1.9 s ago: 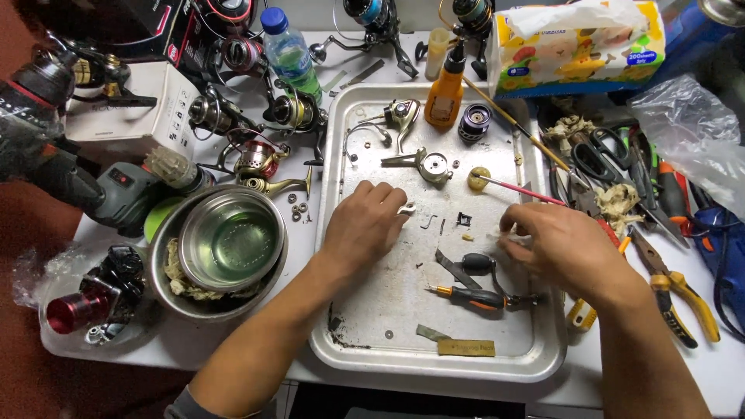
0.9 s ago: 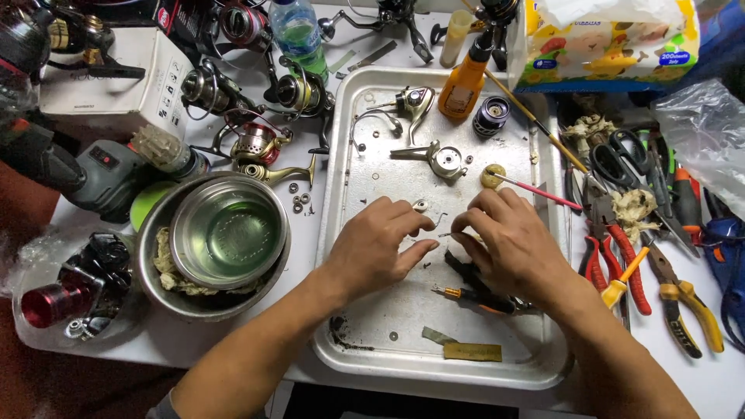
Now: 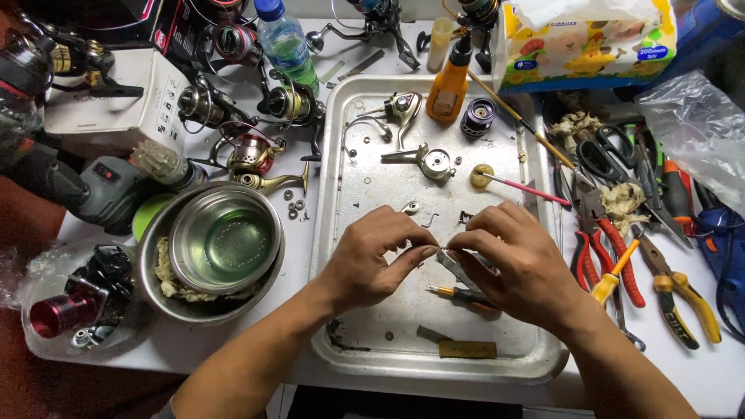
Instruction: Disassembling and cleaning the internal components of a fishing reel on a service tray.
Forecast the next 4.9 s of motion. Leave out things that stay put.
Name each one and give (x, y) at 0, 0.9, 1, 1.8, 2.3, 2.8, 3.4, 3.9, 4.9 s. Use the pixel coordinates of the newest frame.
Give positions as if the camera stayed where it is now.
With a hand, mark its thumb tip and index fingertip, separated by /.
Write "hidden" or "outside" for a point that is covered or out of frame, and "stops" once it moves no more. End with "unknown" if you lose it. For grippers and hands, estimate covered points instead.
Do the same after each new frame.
small thin metal spring: (442, 248) (441, 250) (440, 249) (437, 229) (446, 250) hidden hidden hidden (443, 237)
white tissue: hidden (498, 237) (498, 237) (506, 234) (460, 266) (431, 258) (439, 252) (437, 262) (437, 235)
left hand: (434, 248)/(436, 248) (431, 249)/(431, 251) (431, 249)/(431, 251) (424, 233)/(425, 232) (443, 257)/(444, 252) (422, 249)/(433, 244) (424, 244)/(427, 246) (426, 251)/(428, 254) (421, 237)/(423, 236)
right hand: (455, 249)/(447, 245) (459, 248)/(450, 251) (461, 248)/(449, 251) (504, 249)/(524, 232) (458, 251)/(445, 251) (441, 273)/(442, 238) (452, 258)/(447, 230) (449, 258)/(443, 249) (454, 254)/(457, 233)

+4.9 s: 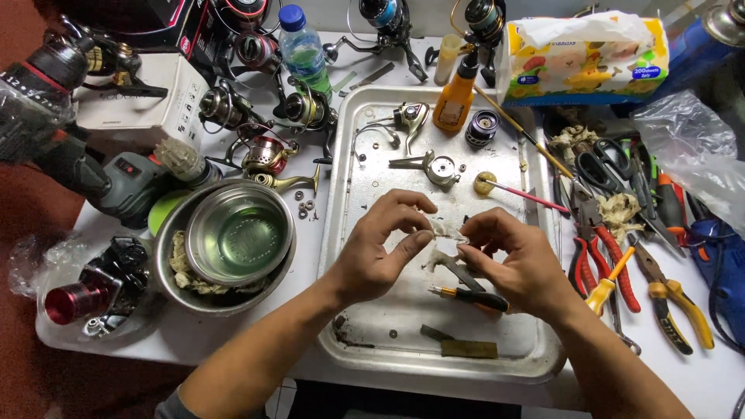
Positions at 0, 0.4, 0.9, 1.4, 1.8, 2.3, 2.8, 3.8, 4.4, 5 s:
small thin metal spring: (447, 237) (447, 240) (453, 238) (450, 241) (448, 245) (445, 248) (442, 248) hidden (487, 205) hidden
white tissue: (442, 233) (440, 259) (450, 256) (441, 257) (438, 257) (438, 258) (438, 259) (438, 259) (435, 234) (439, 239)
left hand: (428, 233)/(429, 233) (434, 236)/(434, 239) (443, 256)/(438, 230) (438, 255)/(436, 237) (434, 255)/(437, 242) (435, 252)/(433, 235) (436, 253)/(433, 237) (435, 252)/(434, 238) (422, 224)/(417, 206) (425, 236)/(423, 220)
right hand: (457, 254)/(461, 234) (457, 250)/(456, 231) (467, 241)/(460, 238) (452, 250)/(445, 245) (452, 250)/(447, 252) (454, 251)/(449, 250) (453, 251)/(445, 254) (453, 253)/(449, 257) (495, 206)/(498, 206) (475, 239)/(477, 223)

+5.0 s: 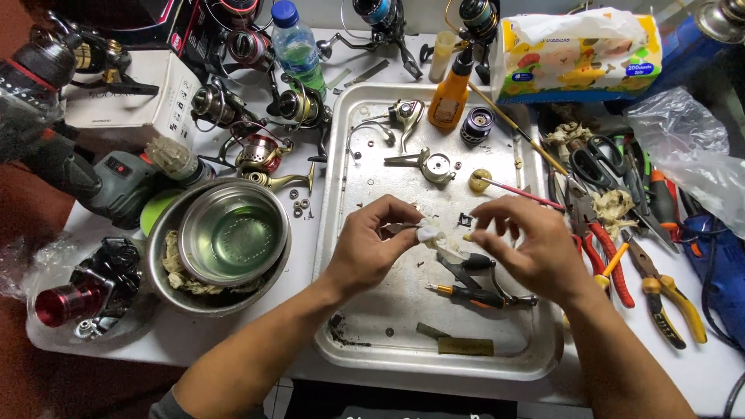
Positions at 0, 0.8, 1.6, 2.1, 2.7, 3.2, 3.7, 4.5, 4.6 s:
white tissue: (438, 237) (445, 249) (539, 244) stops
yellow-backed sandpaper piece: (466, 346) (466, 346) (466, 346) (466, 346) (466, 346) (476, 322) (488, 292) (465, 288) (464, 285)
short gray sandpaper strip: (432, 332) (432, 332) (432, 332) (432, 332) (434, 328) (436, 325) (459, 292) hidden hidden
left hand: (423, 235)/(421, 219) (434, 247)/(436, 247) (393, 205)/(391, 204) (373, 217)/(389, 203) (426, 334)/(435, 320) (418, 323)/(416, 312) (429, 281)/(434, 270) (440, 287)/(445, 273) (436, 287)/(440, 275)
right hand: (473, 237)/(475, 222) (455, 239)/(444, 239) (534, 214)/(549, 203) (464, 278)/(464, 259) (467, 309)/(468, 292) (463, 342)/(468, 339) (462, 296)/(476, 285) (449, 275)/(446, 271) (450, 308)/(451, 251)

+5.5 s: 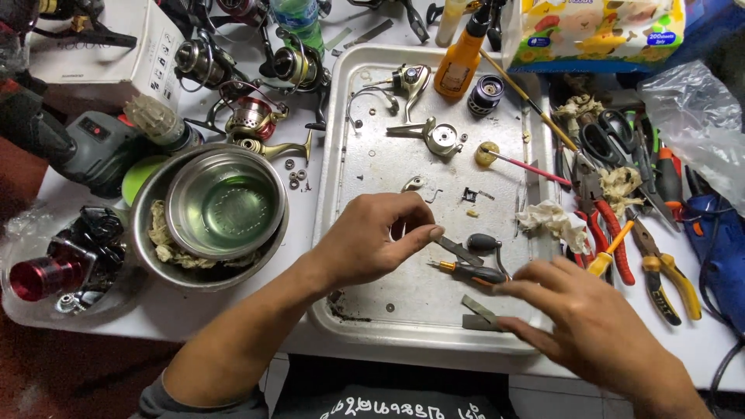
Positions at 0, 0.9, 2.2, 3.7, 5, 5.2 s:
long dark sandpaper strip: (458, 249) (497, 316) (493, 323) stops
silver reel rotor: (441, 139) (441, 139) (441, 139) (448, 218) (454, 238) (454, 241)
left hand: (441, 234)/(430, 235) (427, 214)/(420, 213) (388, 181)/(384, 176) (441, 243)/(437, 193) (448, 256)/(458, 216) (449, 255)/(459, 218)
right hand: (497, 322)/(494, 291) (505, 314)/(507, 305) (500, 193)/(500, 186) (454, 238)/(446, 186) (452, 256)/(457, 211) (452, 254)/(459, 212)

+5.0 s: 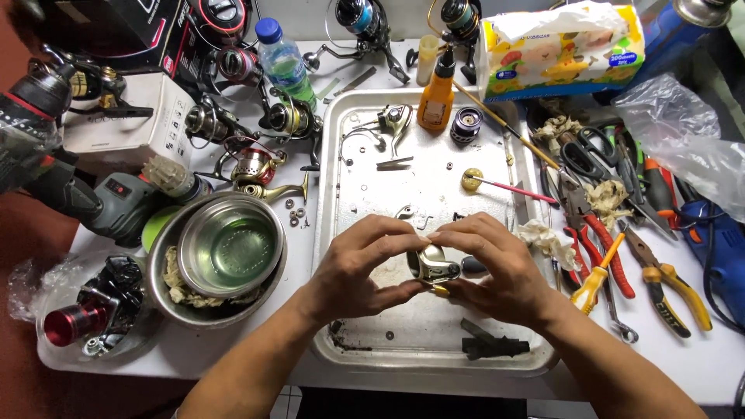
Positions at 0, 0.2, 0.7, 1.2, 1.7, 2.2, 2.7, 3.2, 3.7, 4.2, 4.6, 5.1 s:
silver reel rotor: (433, 263) (432, 265) (432, 264) (433, 263) (418, 240) (420, 235) (425, 240) (423, 241) (422, 240) (230, 175) (203, 182) (325, 199)
left hand: (427, 280)/(429, 243) (427, 280)/(429, 245) (428, 274)/(437, 247) (428, 280)/(430, 243) (423, 263)/(399, 234) (425, 257)/(401, 240) (419, 261)/(406, 225) (424, 261)/(406, 227) (421, 260)/(405, 227) (238, 196)/(181, 177) (201, 205)/(153, 194) (333, 219)/(297, 189)
right hand: (430, 280)/(430, 238) (431, 278)/(432, 239) (427, 270)/(431, 237) (430, 272)/(429, 236) (431, 260)/(449, 222) (431, 258)/(439, 237) (441, 254)/(451, 238) (443, 259)/(451, 238) (442, 260)/(450, 230) (349, 215)/(357, 207) (276, 205)/(300, 197) (350, 253)/(342, 239)

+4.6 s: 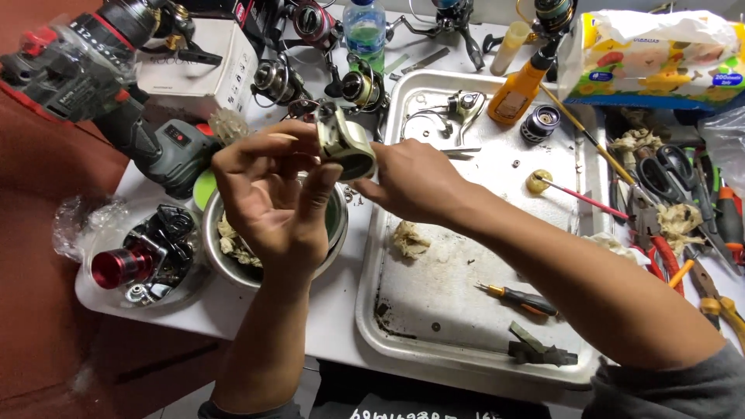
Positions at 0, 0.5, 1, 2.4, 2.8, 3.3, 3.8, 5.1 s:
silver reel rotor: (345, 144) (442, 181) (476, 221) (488, 255) (489, 253) (493, 255) (468, 224) (485, 244)
stained crumpled tissue wad: (410, 240) (401, 239) (521, 267) (506, 266) (507, 263) (495, 251) (468, 217) (483, 236)
black and orange screwdriver: (521, 300) (521, 300) (521, 300) (521, 300) (521, 300) (521, 300) (519, 297) (557, 264)
left hand: (329, 168)/(280, 148) (442, 204)/(413, 166) (471, 244)/(472, 199) (496, 280)/(506, 243) (501, 279)/(506, 235) (498, 281)/(513, 233) (477, 244)/(480, 205) (491, 267)/(503, 224)
right hand: (350, 179)/(372, 174) (415, 239)/(406, 223) (521, 247)/(539, 252) (520, 257)/(520, 246) (514, 264)/(516, 242) (515, 255)/(525, 240) (522, 296)/(524, 281) (532, 269)/(538, 247)

